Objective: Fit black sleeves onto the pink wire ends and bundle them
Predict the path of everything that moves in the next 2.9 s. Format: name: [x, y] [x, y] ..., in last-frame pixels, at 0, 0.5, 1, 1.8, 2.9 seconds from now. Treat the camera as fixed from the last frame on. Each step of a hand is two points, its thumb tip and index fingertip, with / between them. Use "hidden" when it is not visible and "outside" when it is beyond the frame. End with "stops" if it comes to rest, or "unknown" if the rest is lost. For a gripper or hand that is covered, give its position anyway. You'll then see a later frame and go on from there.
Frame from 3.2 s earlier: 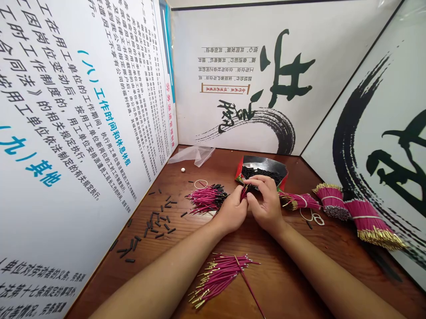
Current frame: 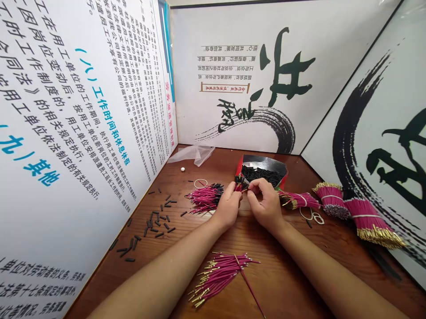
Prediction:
right hand: [250, 190]/[250, 192] [250, 190]/[250, 191] [250, 188]/[249, 183] [251, 185]/[251, 186] [247, 186]/[248, 188]

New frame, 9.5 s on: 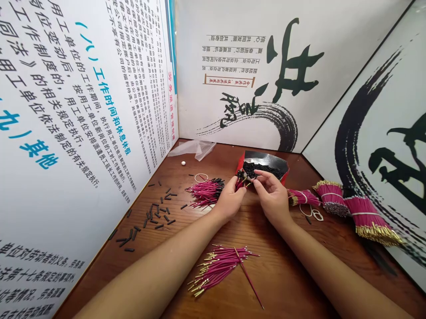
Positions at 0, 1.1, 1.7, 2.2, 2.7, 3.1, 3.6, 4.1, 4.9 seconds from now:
right hand: [253, 180]/[253, 173] [253, 180]/[251, 177] [249, 182]/[248, 179] [247, 183]/[250, 182] [248, 184]/[248, 180] [250, 186]/[245, 177] [247, 185]/[248, 181] [260, 177]/[262, 179] [259, 180]/[261, 176]

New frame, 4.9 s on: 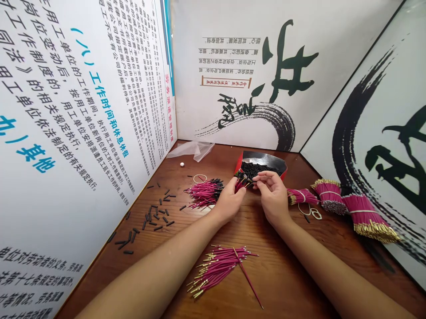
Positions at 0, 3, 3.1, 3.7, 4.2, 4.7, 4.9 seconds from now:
right hand: [257, 180]/[259, 176] [246, 183]/[248, 185] [246, 183]/[249, 185] [252, 183]/[249, 177] [253, 188]/[250, 181] [254, 183]/[252, 184] [252, 185]/[252, 185]

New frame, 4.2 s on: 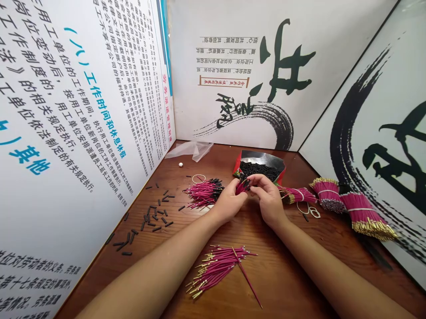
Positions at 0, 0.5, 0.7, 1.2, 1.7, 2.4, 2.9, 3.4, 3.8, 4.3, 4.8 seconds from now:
left hand: [246, 194]/[250, 186] [242, 191]/[247, 188] [242, 189]/[247, 186] [244, 186]/[247, 182] [245, 187]/[248, 183] [246, 192]/[253, 188] [247, 191]/[247, 184] [240, 192]/[238, 186] [244, 191]/[239, 184] [241, 190]/[241, 186] [241, 189]/[240, 187]
right hand: [251, 187]/[248, 181] [252, 183]/[250, 184] [251, 184]/[250, 184] [247, 183]/[249, 184] [251, 184]/[251, 182] [248, 190]/[241, 182] [250, 186]/[246, 186] [250, 185]/[248, 188] [248, 186]/[244, 189] [246, 189]/[243, 191] [253, 184]/[251, 188]

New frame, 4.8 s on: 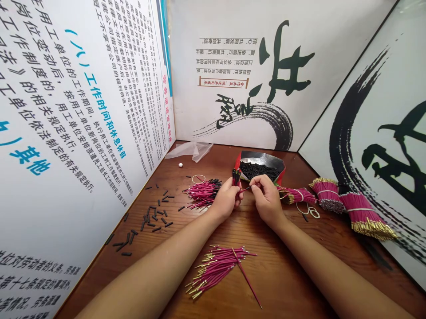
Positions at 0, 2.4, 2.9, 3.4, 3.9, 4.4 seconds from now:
right hand: [253, 184]/[251, 188] [259, 178]/[258, 178] [256, 158]/[251, 161] [263, 177]/[254, 183] [253, 185]/[260, 197] [254, 184]/[264, 196]

